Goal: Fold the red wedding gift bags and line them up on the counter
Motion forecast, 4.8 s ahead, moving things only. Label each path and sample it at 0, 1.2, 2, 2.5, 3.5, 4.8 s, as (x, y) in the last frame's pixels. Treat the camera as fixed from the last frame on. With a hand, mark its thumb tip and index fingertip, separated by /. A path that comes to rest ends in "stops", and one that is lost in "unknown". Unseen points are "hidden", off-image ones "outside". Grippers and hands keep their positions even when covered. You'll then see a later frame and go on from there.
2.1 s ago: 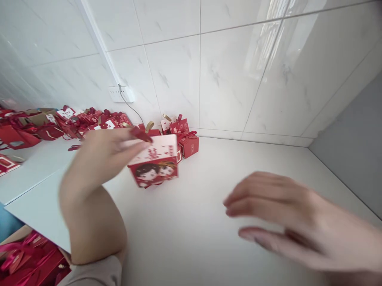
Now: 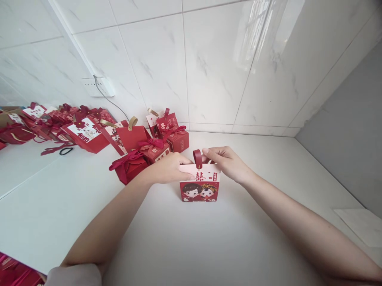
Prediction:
red gift bag with cartoon wedding couple: (200, 183) (190, 153) (195, 150) (199, 150) (199, 158) (202, 156)
left hand: (193, 178)/(182, 176) (180, 147)/(180, 148) (185, 156)/(178, 142) (191, 158)/(191, 154) (193, 167)/(195, 153) (199, 173)/(190, 165)
right hand: (201, 151)/(204, 165) (203, 159)/(198, 152) (212, 148)/(212, 152) (207, 156)/(210, 148) (204, 165)/(203, 150) (213, 156)/(214, 142)

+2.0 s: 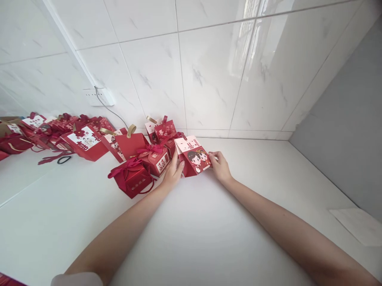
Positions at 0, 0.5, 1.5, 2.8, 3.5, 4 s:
red gift bag with cartoon wedding couple: (193, 156) (197, 155) (197, 163) (200, 162) (193, 162) (197, 155)
left hand: (183, 162)/(176, 148) (189, 164)/(190, 160) (191, 172)/(193, 158) (197, 179)/(189, 170) (187, 165)/(191, 162) (199, 174)/(188, 156)
right hand: (210, 154)/(209, 157) (205, 161)/(207, 153) (202, 170)/(201, 155) (210, 161)/(211, 147) (199, 167)/(200, 154) (212, 156)/(213, 144)

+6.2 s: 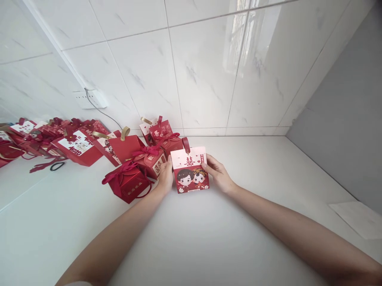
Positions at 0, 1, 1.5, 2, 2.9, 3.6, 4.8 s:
red gift bag with cartoon wedding couple: (190, 170) (197, 168) (199, 139) (198, 148) (197, 161) (197, 159) hidden
left hand: (170, 156)/(179, 156) (181, 150)/(183, 164) (182, 156)/(185, 153) (184, 163)/(185, 156) (187, 159)/(188, 152) (187, 165)/(187, 163) unknown
right hand: (203, 163)/(197, 153) (218, 144)/(211, 165) (218, 151)/(217, 159) (220, 153)/(216, 161) (217, 149)/(216, 161) (206, 160)/(212, 153) (201, 175)/(199, 160)

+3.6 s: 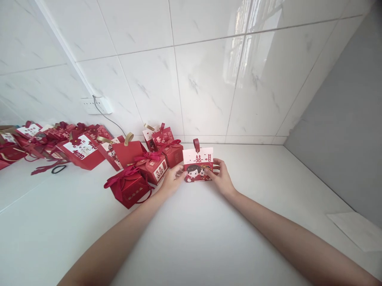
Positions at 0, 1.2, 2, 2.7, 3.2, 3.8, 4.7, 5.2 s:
right hand: (207, 167)/(212, 160) (202, 181)/(200, 166) (203, 176)/(203, 159) (204, 179)/(204, 160) (206, 176)/(206, 159) (199, 189)/(190, 184) (206, 172)/(206, 172) (207, 168)/(205, 165)

